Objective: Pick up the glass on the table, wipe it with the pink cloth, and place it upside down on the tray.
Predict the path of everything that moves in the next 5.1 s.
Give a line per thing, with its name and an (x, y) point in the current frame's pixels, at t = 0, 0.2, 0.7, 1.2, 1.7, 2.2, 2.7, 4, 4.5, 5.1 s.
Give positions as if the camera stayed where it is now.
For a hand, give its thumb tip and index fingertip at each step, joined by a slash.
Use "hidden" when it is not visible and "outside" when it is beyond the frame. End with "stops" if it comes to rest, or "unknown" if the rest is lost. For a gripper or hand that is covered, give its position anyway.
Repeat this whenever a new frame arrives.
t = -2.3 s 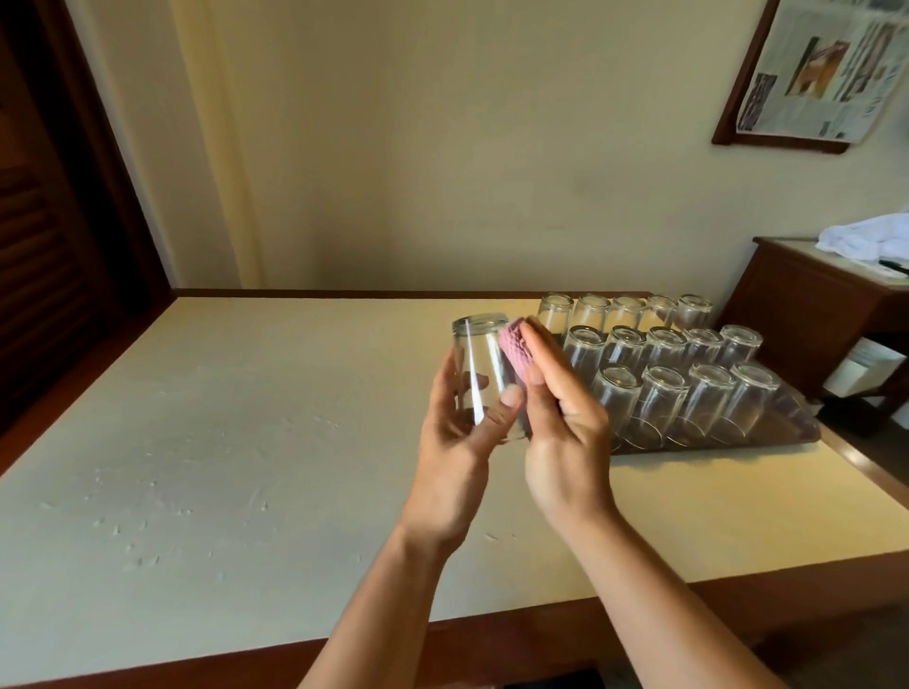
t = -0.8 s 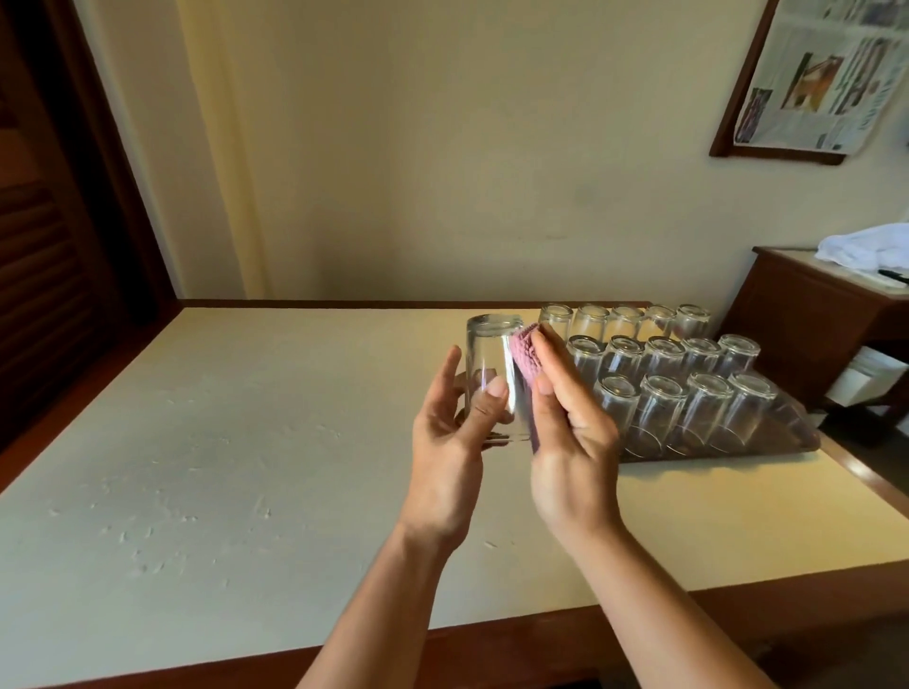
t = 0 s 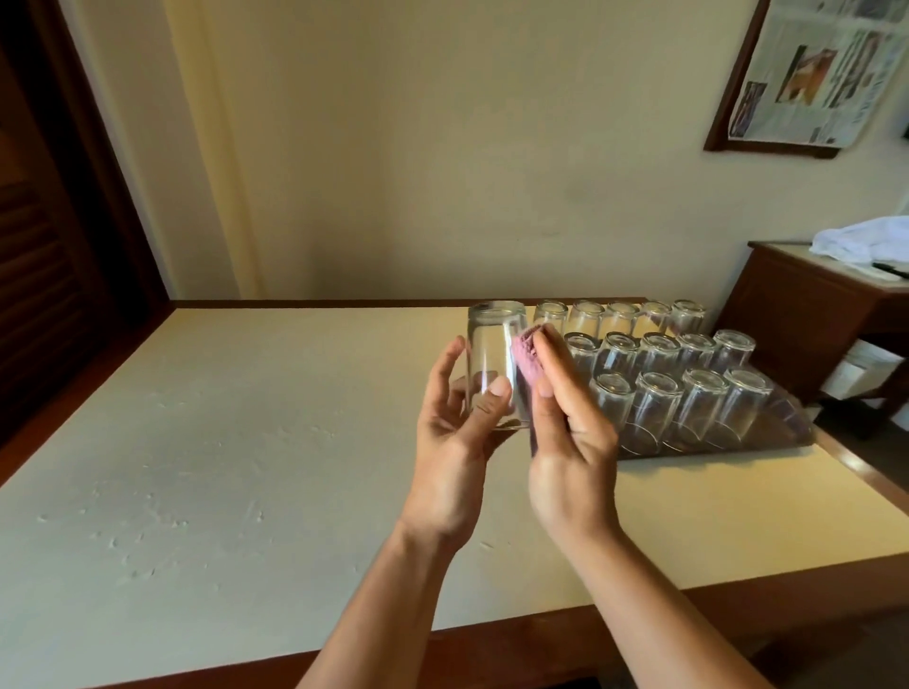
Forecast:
clear drinking glass: (497, 365) (504, 373) (511, 372) (492, 368) (493, 377) (503, 384) (500, 383) (499, 365) (512, 384) (507, 364)
pink cloth: (525, 358) (529, 373) (539, 347) (513, 369) (514, 383) (524, 350) (528, 363) (527, 388) (538, 371) (540, 361)
left hand: (511, 390)/(476, 340) (491, 373)/(489, 338) (510, 394)/(486, 342) (501, 380)/(487, 352) (483, 375)/(494, 345) (504, 388)/(478, 341) (510, 388)/(471, 339) (505, 366)/(506, 332) (518, 396)/(502, 350) (520, 386)/(488, 339)
right hand: (536, 385)/(538, 338) (530, 406)/(539, 355) (547, 371)/(553, 325) (522, 397)/(520, 352) (518, 412)/(518, 361) (532, 377)/(531, 331) (538, 387)/(534, 339) (535, 417)/(533, 370) (545, 396)/(549, 348) (550, 387)/(551, 340)

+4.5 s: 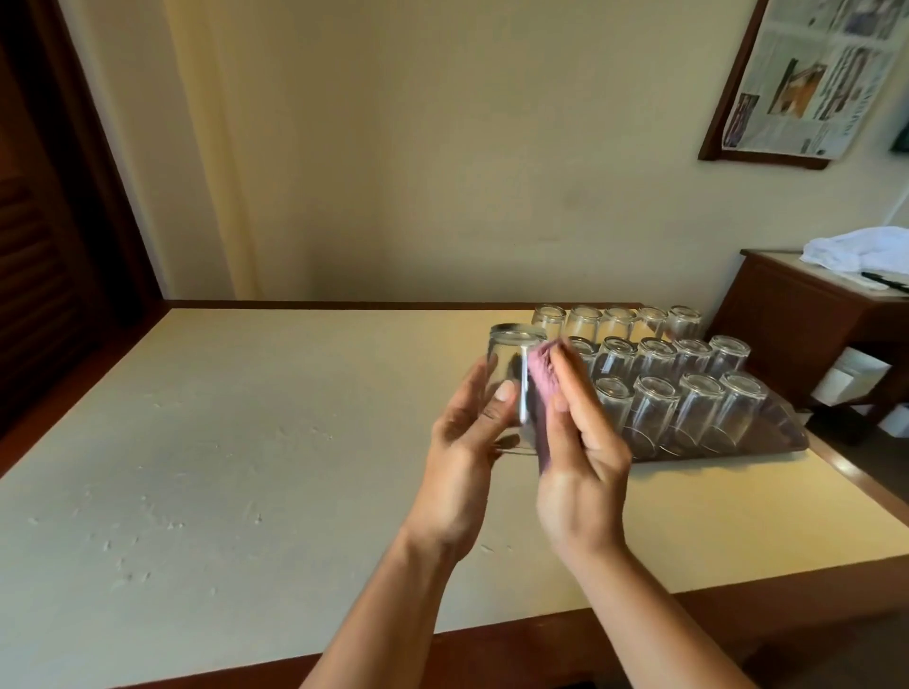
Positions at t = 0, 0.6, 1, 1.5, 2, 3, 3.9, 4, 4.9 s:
clear drinking glass: (514, 388) (509, 368) (521, 385) (520, 408) (494, 405) (502, 427) (526, 434) (543, 419) (835, 357)
pink cloth: (541, 375) (542, 365) (549, 364) (551, 367) (514, 371) (515, 393) (551, 403) (594, 406) (791, 480)
left hand: (520, 400)/(504, 354) (523, 390)/(490, 343) (508, 391)/(505, 351) (540, 417)/(522, 365) (514, 437)/(492, 379) (524, 455)/(500, 400) (548, 447)/(521, 401) (564, 440)/(536, 402) (851, 371)/(812, 313)
right hand: (548, 400)/(552, 353) (553, 391)/(553, 344) (555, 391)/(563, 343) (568, 380)/(565, 337) (551, 373)/(511, 352) (553, 395)/(510, 373) (585, 401)/(547, 387) (626, 410)/(592, 390) (804, 502)/(791, 473)

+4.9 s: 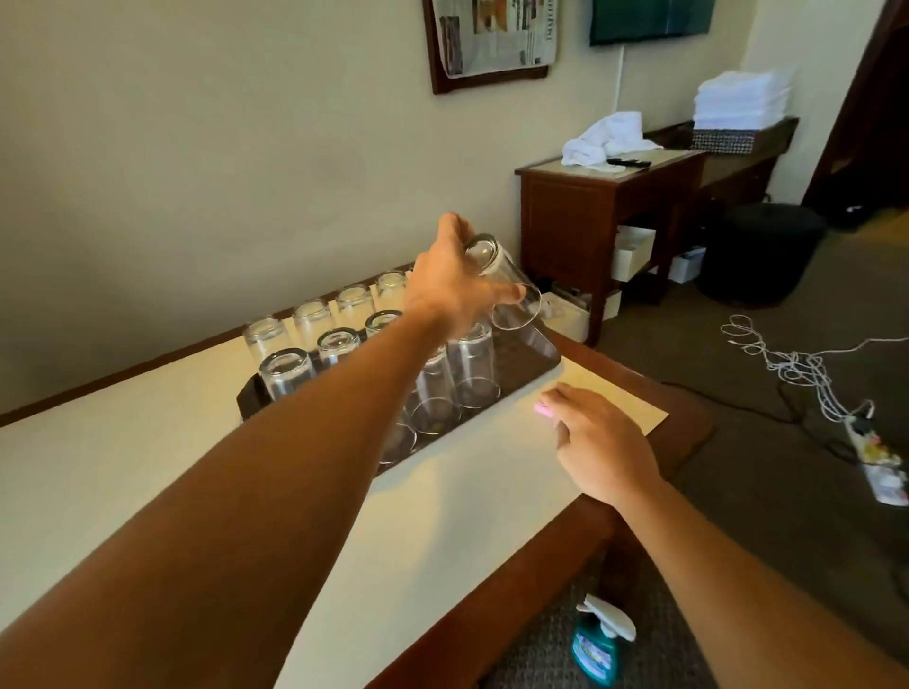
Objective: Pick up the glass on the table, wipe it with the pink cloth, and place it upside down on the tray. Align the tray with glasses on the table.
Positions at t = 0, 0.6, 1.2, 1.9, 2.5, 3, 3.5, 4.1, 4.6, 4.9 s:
clear drinking glass: (501, 283) (524, 338) (517, 345) (516, 345) (516, 345) (516, 346) (495, 376) (373, 491) (243, 544) (221, 515)
pink cloth: (544, 409) (546, 412) (547, 412) (548, 415) (555, 414) (546, 393) (529, 428) (431, 556) (319, 607) (288, 576)
dark tray of glasses: (395, 386) (395, 386) (395, 386) (395, 386) (401, 397) (403, 397) (379, 427) (242, 534) (113, 590) (99, 561)
left hand: (529, 289)/(478, 240) (539, 344)/(517, 295) (531, 354)/(522, 300) (374, 403)/(369, 400) (282, 485)/(258, 482) (290, 483)/(287, 497) (236, 523)/(224, 523) outside outside outside
right hand: (559, 427)/(542, 401) (564, 436)/(550, 405) (563, 434)/(549, 403) (554, 422)/(542, 399) (550, 379)/(563, 377) (544, 371)/(555, 370) (523, 398)/(539, 395) (419, 512)/(436, 518) (300, 554)/(325, 558) (279, 528)/(296, 543)

